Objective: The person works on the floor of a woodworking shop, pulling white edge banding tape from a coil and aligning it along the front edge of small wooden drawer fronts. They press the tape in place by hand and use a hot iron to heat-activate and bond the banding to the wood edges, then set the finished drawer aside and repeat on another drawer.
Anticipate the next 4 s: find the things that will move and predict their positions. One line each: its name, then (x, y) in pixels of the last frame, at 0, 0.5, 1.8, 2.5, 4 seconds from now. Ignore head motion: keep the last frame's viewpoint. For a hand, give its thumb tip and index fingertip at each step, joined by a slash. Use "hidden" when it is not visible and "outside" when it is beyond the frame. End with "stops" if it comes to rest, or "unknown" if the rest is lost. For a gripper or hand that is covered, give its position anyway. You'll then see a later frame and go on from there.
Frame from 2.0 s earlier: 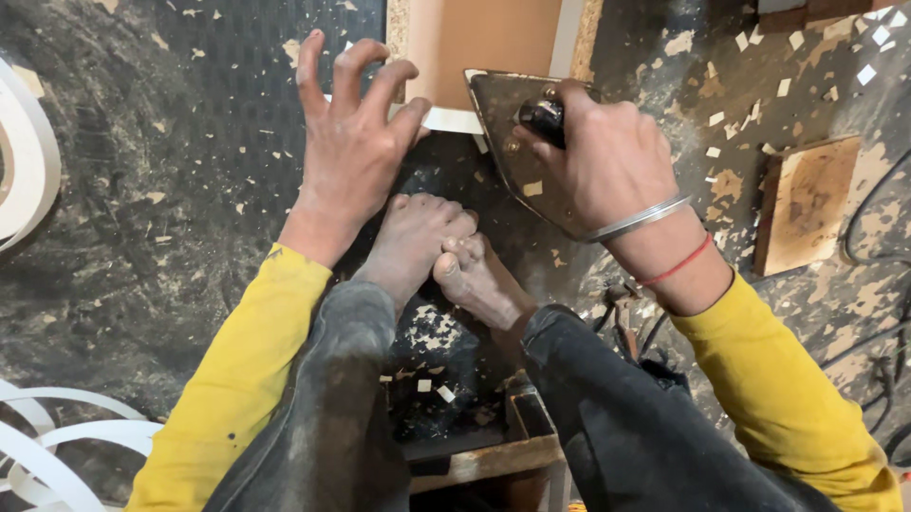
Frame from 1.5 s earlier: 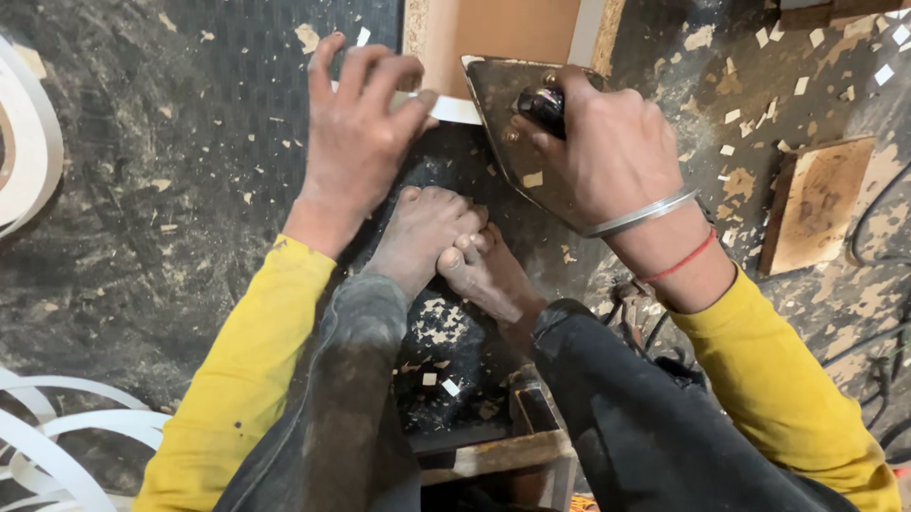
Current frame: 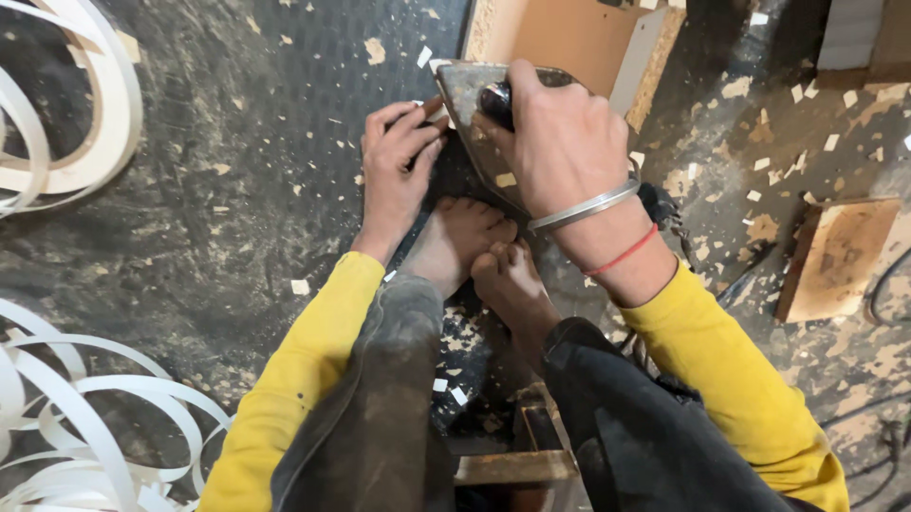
metal clothes iron with black handle: (501, 128) (567, 158) (570, 149) (468, 118) (831, 251)
small wooden drawer: (567, 50) (567, 50) (567, 50) (567, 50) (556, 69)
short white edge banding offcut: hidden hidden (432, 111) (307, 140) (302, 143)
left hand: (439, 146)/(437, 131) (444, 124)/(443, 111) (440, 112)/(433, 106) (298, 137)/(298, 122) (464, 137)/(493, 125)
right hand: (480, 122)/(525, 94) (550, 162)/(582, 125) (551, 158)/(589, 135) (435, 132)/(476, 104) (799, 217)/(852, 187)

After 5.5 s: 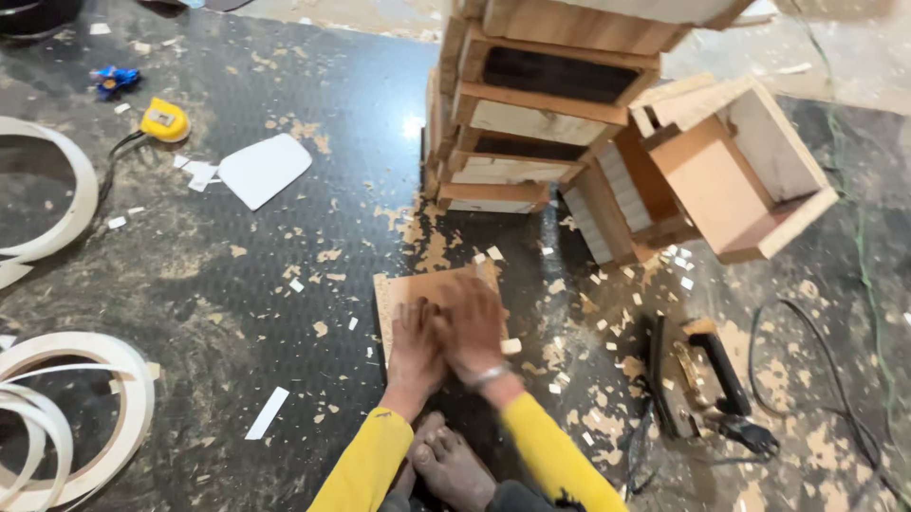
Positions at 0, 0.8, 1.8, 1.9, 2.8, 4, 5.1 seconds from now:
small wooden drawer: (434, 310) (441, 307) (442, 305) (445, 303) (445, 311) (435, 308) (432, 291)
left hand: (444, 341)/(441, 307) (435, 332)/(424, 305) (449, 332)/(426, 314) (451, 334)/(427, 314) (447, 339)/(422, 326) (420, 335)/(412, 317) (430, 357)/(433, 348)
right hand: (445, 322)/(445, 293) (485, 302)/(509, 275) (494, 290)/(502, 267) (497, 288)/(504, 264) (516, 341)/(517, 336) (420, 324)/(430, 291) (475, 335)/(449, 319)

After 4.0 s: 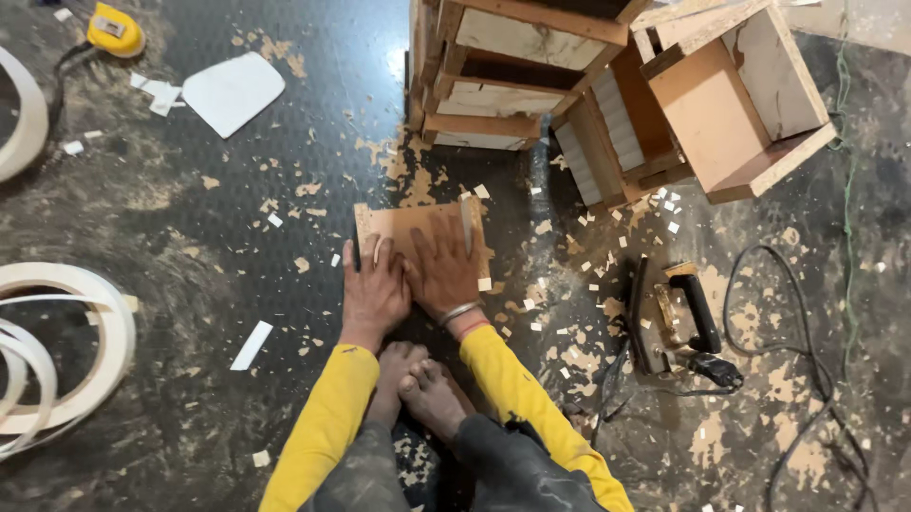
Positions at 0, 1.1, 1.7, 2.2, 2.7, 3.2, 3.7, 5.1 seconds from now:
small wooden drawer: (420, 245) (413, 228) stops
long coiled white edge banding tape: (26, 373) (26, 373) (26, 373) outside outside (250, 291) (273, 281) (277, 293)
left hand: (405, 272)/(397, 254) (415, 294)/(418, 286) (64, 326)/(55, 301) (427, 373)/(428, 365) (420, 373)/(423, 364) (422, 288)/(432, 255) (413, 308)/(430, 285) (426, 310)/(429, 293)
right hand: (405, 261)/(415, 229) (460, 274)/(434, 256) (458, 285)/(455, 270) (492, 301)/(496, 276) (491, 302)/(492, 280) (479, 285)/(491, 248) (464, 301)/(463, 286) (448, 360)/(446, 342)

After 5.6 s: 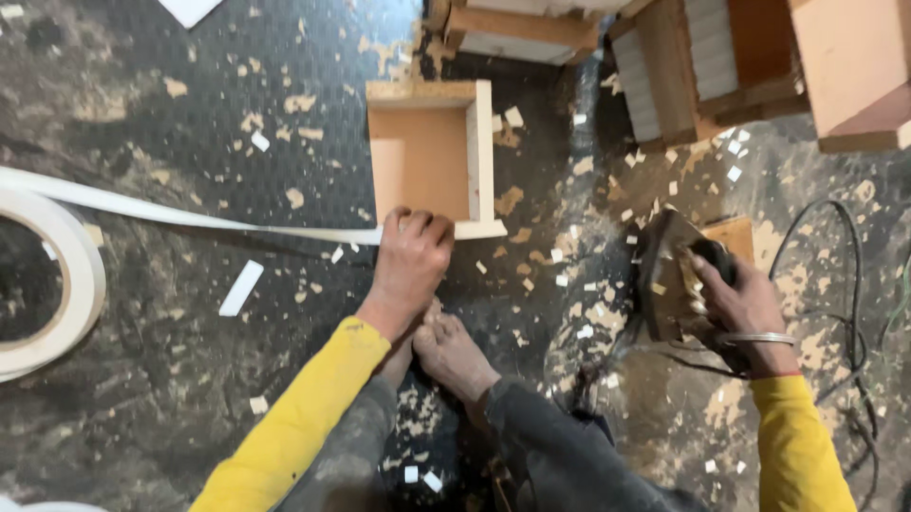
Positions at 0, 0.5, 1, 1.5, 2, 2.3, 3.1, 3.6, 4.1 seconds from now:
metal clothes iron with black handle: (686, 277) (517, 257) (485, 246) (438, 239) (411, 233) (397, 231) (483, 232) (384, 227) (510, 229)
long coiled white edge banding tape: (256, 228) (255, 230) (222, 238) (208, 248) (190, 256) (199, 252) (208, 250) (189, 236) (254, 246)
left hand: (442, 248)/(445, 231) (451, 244)/(452, 225) (401, 248)/(398, 230) (382, 249)/(376, 231) (382, 243)/(376, 230) (377, 245)/(372, 234) (378, 246)/(372, 229) (357, 251)/(355, 232) (358, 245)/(355, 227)
right hand: (665, 260)/(663, 254) (519, 247)/(539, 234) (491, 246)/(515, 227) (438, 241)/(465, 217) (404, 229)/(434, 210) (388, 226)/(418, 203) (479, 227)/(497, 205) (358, 252)/(383, 233) (515, 219)/(531, 208)

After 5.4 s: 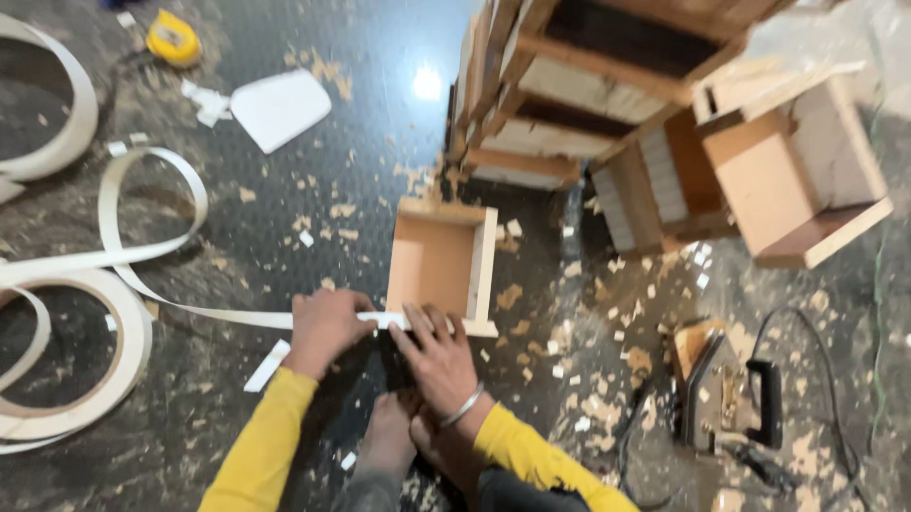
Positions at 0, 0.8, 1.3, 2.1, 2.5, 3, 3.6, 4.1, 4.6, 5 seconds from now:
small wooden drawer: (441, 267) (441, 267) (440, 247) (439, 260) (437, 256) (435, 260) (433, 262) (424, 253) (458, 298) (446, 310)
long coiled white edge banding tape: (178, 303) (164, 347) (127, 367) stops
short white edge banding offcut: (266, 366) (266, 366) (266, 366) (266, 366) (266, 366) (266, 366) (266, 366) (267, 367) (269, 368) (290, 358)
left hand: (374, 324)/(368, 314) (381, 299)/(378, 299) (426, 268)/(419, 247) (407, 262)/(403, 280) (429, 259)/(411, 275) (378, 263)/(369, 270) (377, 266)/(372, 270) (348, 202)/(343, 210) (269, 373)/(250, 353) (284, 368)/(279, 359)
right hand: (414, 361)/(395, 325) (412, 346)/(394, 314) (432, 274)/(449, 239) (459, 274)/(483, 242) (461, 267)/(485, 237) (441, 275)/(470, 241) (460, 271)/(494, 240) (491, 280)/(479, 264) (427, 319)/(447, 293) (409, 380)/(423, 342)

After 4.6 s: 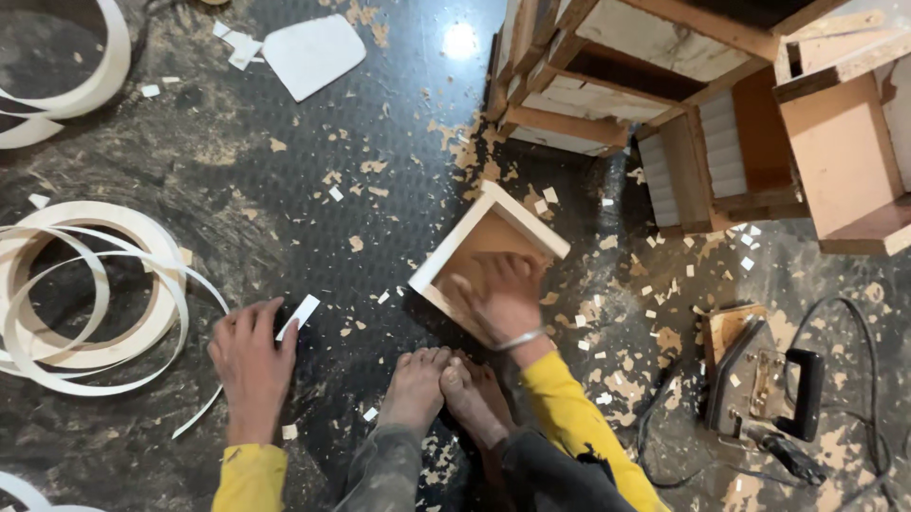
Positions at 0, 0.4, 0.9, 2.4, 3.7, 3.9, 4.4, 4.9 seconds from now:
metal clothes iron with black handle: (760, 387) (760, 387) (760, 387) (760, 387) (760, 387) (760, 387) (766, 400) (621, 334)
small wooden drawer: (488, 263) (476, 275) (469, 228) (474, 222) stops
long coiled white edge banding tape: (107, 306) (107, 306) (107, 306) (417, 273) (416, 260) (410, 263) (431, 274) (378, 253)
short white edge banding offcut: (298, 319) (318, 311) (495, 293) (257, 208) stops
left hand: (298, 323)/(280, 303) (312, 319)/(307, 311) (492, 287)/(495, 282) (485, 314)/(487, 291) (459, 291)/(466, 279) stops
right hand: (454, 282)/(476, 258) (432, 341)/(448, 305) (515, 304)/(514, 266) (507, 310)/(509, 290) (501, 297)/(507, 277) (501, 310)/(509, 277) (796, 372)/(800, 390) (628, 320)/(649, 316)

